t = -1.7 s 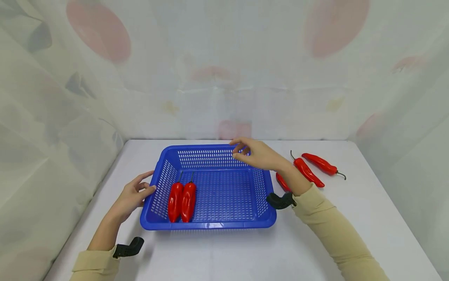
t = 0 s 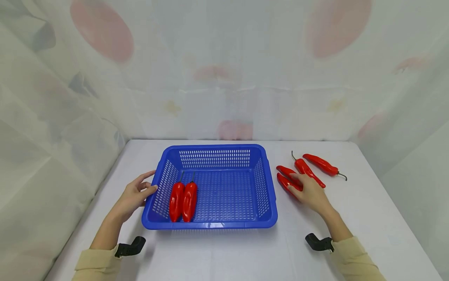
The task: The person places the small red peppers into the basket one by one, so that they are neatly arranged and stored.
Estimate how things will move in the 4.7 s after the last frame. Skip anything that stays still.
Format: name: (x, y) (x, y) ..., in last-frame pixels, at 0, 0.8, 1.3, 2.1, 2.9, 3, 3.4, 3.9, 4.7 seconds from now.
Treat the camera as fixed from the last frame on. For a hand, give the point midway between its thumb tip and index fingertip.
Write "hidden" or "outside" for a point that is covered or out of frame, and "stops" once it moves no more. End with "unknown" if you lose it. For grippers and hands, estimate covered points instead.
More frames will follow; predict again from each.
small red pepper: (290, 187) (290, 187) (289, 190) (292, 195) (299, 198) (298, 196) (299, 197) stops
right hand: (286, 183) (288, 189) (288, 193) (292, 195) (302, 190) (306, 191) (315, 194) (310, 197) (310, 191)

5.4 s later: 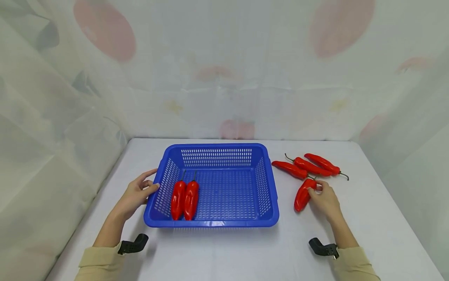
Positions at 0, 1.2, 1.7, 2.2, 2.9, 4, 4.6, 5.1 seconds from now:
small red pepper: (304, 195) (304, 195) (304, 196) (305, 191) (299, 175) (272, 160) (252, 164) (238, 167)
right hand: (310, 187) (303, 184) (303, 184) (303, 177) (298, 161) (270, 146) (248, 149) (233, 152)

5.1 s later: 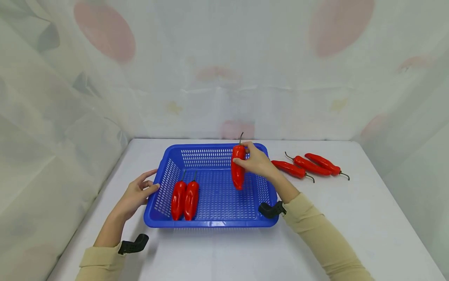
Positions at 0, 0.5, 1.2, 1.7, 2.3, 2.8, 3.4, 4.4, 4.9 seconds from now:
small red pepper: (238, 167) (226, 173) (215, 181) (212, 188) (208, 194) (205, 196) (205, 198) stops
right hand: (233, 152) (219, 160) (209, 168) (205, 175) (202, 180) (199, 183) (200, 190) (200, 190) (204, 182)

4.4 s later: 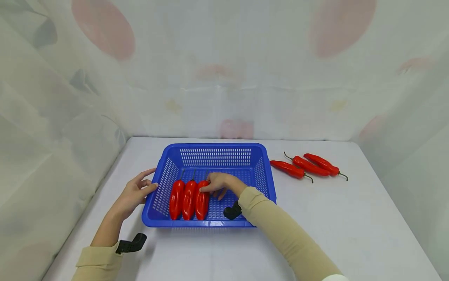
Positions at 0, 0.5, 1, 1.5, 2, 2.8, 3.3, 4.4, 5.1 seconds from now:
right hand: (198, 189) (203, 182) (205, 170) (216, 161) (235, 146) (270, 140) (281, 148) (283, 162) (282, 169)

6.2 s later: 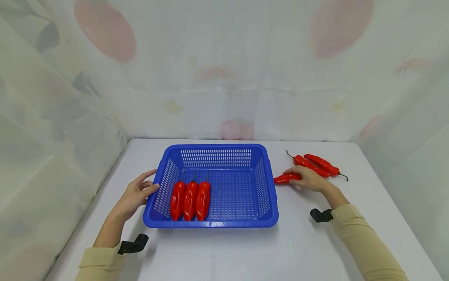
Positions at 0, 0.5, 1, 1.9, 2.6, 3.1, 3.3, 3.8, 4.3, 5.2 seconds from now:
small red pepper: (289, 178) (290, 180) (290, 181) (291, 180) (291, 181) (290, 185) stops
right hand: (284, 179) (284, 179) (294, 170) (299, 175) (294, 176) (292, 176) (291, 176) (291, 175) (290, 172) (291, 177)

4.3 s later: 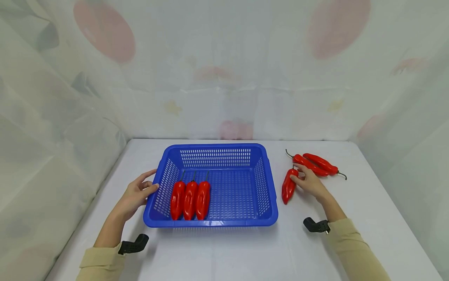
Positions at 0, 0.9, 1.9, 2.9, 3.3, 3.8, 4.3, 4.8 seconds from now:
small red pepper: (289, 186) (289, 186) (300, 183) (300, 183) (300, 183) (298, 180) (296, 171) (294, 165)
right hand: (289, 172) (290, 176) (292, 175) (292, 175) (292, 174) (291, 170) (291, 162) (289, 154)

